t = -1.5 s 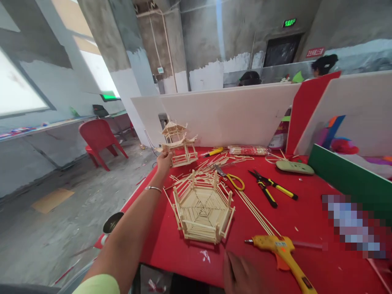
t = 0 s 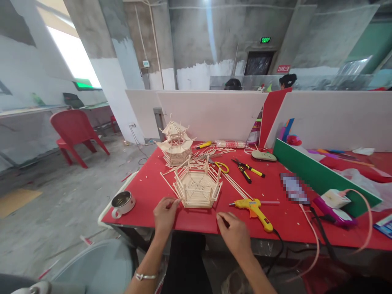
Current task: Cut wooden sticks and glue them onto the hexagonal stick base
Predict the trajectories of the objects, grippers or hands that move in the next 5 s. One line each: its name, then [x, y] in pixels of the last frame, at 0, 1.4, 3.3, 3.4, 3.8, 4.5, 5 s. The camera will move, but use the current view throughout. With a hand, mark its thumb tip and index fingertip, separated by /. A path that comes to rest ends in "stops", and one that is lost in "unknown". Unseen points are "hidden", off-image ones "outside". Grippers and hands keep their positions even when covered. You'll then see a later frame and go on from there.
left hand: [179, 199]/[179, 204] [177, 206]/[183, 202] [242, 226]/[246, 216] [259, 227]/[254, 225] [261, 214]/[254, 217] [260, 209]/[260, 212] [254, 205]/[257, 205]
right hand: [221, 215]/[218, 214] [203, 160]/[202, 161] [215, 162]/[215, 164] [215, 162]/[215, 164] [213, 163]/[215, 161] [199, 163]/[196, 164] [216, 155]/[217, 159]

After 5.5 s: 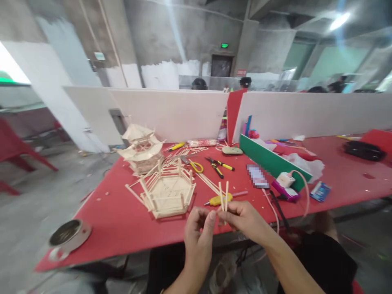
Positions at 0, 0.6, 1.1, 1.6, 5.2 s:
short wooden stick: [220, 196] [167, 212] [172, 208] [169, 206] hidden
short wooden stick: [227, 197] [213, 202] [180, 206] [181, 204] hidden
left hand: [213, 211]/[214, 216] [164, 203]/[170, 205] [167, 200]/[172, 205] [169, 200]/[170, 210] [185, 144]/[183, 142]
right hand: [216, 210]/[219, 222] [205, 216]/[201, 214] [180, 207]/[181, 216] [180, 203]/[182, 214] [208, 145]/[203, 139]

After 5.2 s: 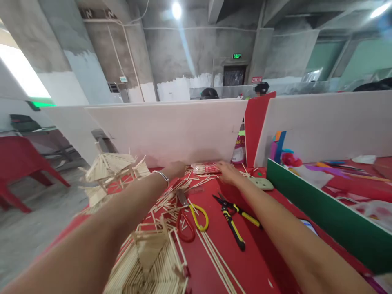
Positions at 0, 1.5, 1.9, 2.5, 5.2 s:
plastic packet of sticks: [206, 169] [211, 156] [211, 157] [213, 155] [209, 171]
right hand: [221, 176]/[214, 166] [222, 165]/[217, 161] [223, 164]/[218, 162] [221, 163]/[218, 161] [191, 183]/[193, 180]

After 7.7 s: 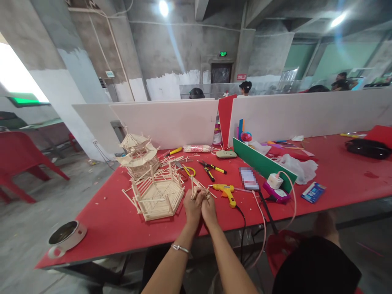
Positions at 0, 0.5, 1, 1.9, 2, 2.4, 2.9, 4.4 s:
bunch of short wooden sticks: [200, 191] [193, 192] [196, 189] [190, 189] [189, 191] [191, 192] [189, 194] [197, 197]
long wooden stick: hidden [187, 179] [194, 177] [191, 178] [190, 178] [201, 153] [196, 164] [196, 164]
left hand: [202, 191]/[202, 194] [196, 189]/[198, 193] [199, 190]/[198, 193] [192, 190]/[196, 193] [192, 191]/[195, 192] [195, 187]/[193, 196] [195, 188]/[193, 196] [202, 194]/[200, 195]

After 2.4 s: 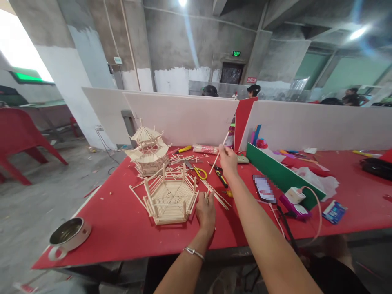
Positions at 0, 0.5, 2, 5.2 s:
bunch of short wooden sticks: [207, 197] [204, 198] [214, 204] hidden
long wooden stick: [217, 155] [208, 165] stops
left hand: [212, 192]/[210, 201] [211, 192]/[208, 201] [220, 201]/[217, 201] [197, 227]/[205, 238]
right hand: [220, 148]/[213, 152] [187, 169]/[187, 167] [221, 220]/[217, 221] [194, 221]/[194, 221]

